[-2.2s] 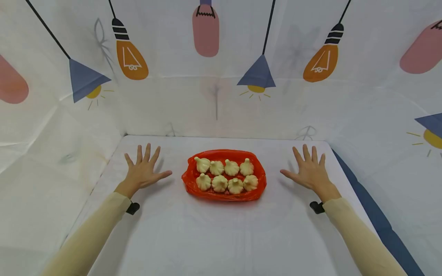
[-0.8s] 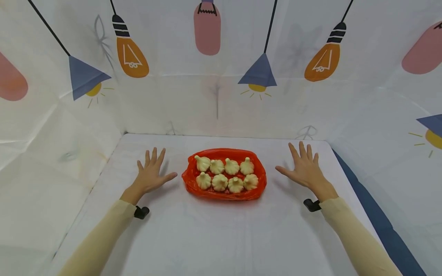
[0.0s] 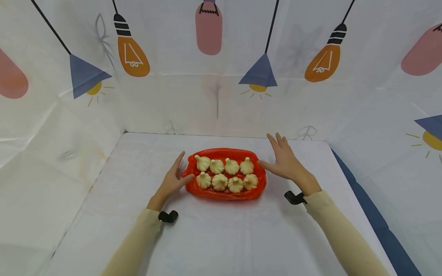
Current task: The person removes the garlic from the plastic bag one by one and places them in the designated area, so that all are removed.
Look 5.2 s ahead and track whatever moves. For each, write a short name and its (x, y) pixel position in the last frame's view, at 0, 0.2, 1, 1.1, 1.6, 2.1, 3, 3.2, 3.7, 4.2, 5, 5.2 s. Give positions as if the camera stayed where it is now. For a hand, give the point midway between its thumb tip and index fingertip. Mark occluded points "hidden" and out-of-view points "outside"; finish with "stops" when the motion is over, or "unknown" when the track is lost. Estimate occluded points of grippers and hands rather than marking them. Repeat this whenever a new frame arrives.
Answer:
white garlic bulb: (202, 163) (202, 163) (202, 163) (202, 163) (202, 163) (202, 163) (201, 163) (201, 163) (202, 161) (204, 152) (228, 145) (238, 144)
left hand: (188, 164) (190, 164) (196, 167) (197, 167) (199, 170) (199, 171) unknown
right hand: (265, 149) (254, 148) (212, 151) (209, 153) (202, 160) (202, 161) (201, 163) (201, 163) (201, 160) (205, 151) (231, 143) (241, 143)

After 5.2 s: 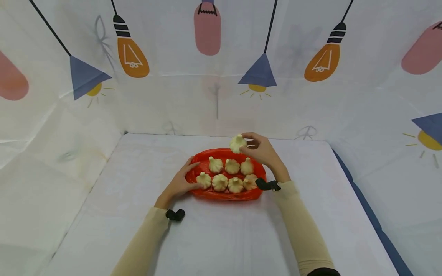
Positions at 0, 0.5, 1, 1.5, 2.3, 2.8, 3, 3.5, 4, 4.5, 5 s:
white garlic bulb: (238, 144) (257, 146) (271, 150) (275, 156) (272, 158) stops
right hand: (241, 143) (261, 145) (277, 150) (280, 157) (276, 158) (276, 157) (275, 157) (274, 157) (271, 147) (249, 144) (223, 158)

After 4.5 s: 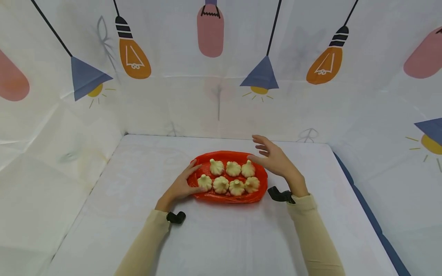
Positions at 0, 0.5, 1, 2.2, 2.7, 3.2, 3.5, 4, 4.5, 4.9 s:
white garlic bulb: (204, 182) (204, 182) (204, 182) (205, 181) (205, 182) (206, 179) (207, 174) (215, 168) (235, 166) (257, 160)
right hand: (250, 147) (225, 160) (212, 169) (204, 184) (204, 184) (207, 180) (209, 175) (217, 169) (239, 168) (263, 161)

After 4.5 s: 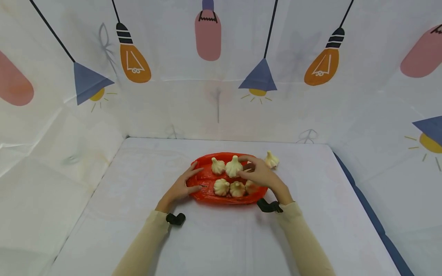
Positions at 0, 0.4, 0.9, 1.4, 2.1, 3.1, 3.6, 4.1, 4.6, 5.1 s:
white garlic bulb: (234, 167) (256, 161) (275, 158) (282, 158) (288, 160) (288, 164) (286, 164) stops
right hand: (238, 169) (262, 162) (281, 159) (289, 159) (294, 162) (295, 166) (292, 165) (292, 164) (293, 164) (299, 162)

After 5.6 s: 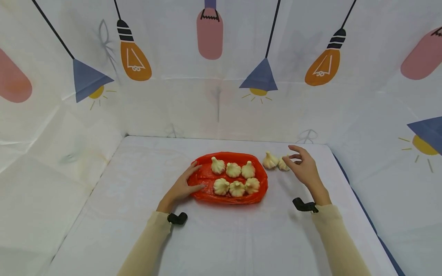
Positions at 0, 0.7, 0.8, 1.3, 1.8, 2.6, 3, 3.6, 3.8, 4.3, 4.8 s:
white garlic bulb: (218, 166) (218, 166) (218, 166) (218, 166) (218, 166) (217, 166) (216, 164) (217, 159) (222, 155) (254, 144) (280, 143)
right hand: (289, 153) (251, 155) (246, 156) (227, 158) (219, 161) (217, 168) (216, 165) (219, 160) (225, 157) (258, 146) (286, 143)

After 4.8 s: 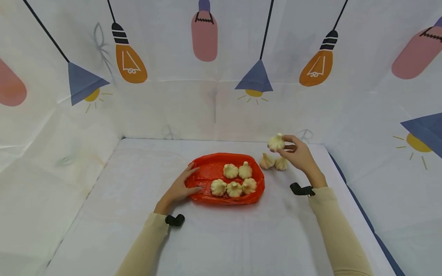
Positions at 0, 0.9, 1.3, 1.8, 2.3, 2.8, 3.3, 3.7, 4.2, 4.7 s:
white garlic bulb: (276, 143) (298, 151) (299, 155) (299, 159) (296, 163) stops
right hand: (282, 144) (305, 154) (306, 158) (306, 162) (303, 165) (302, 164) (303, 164) (306, 165) (301, 161) (285, 157)

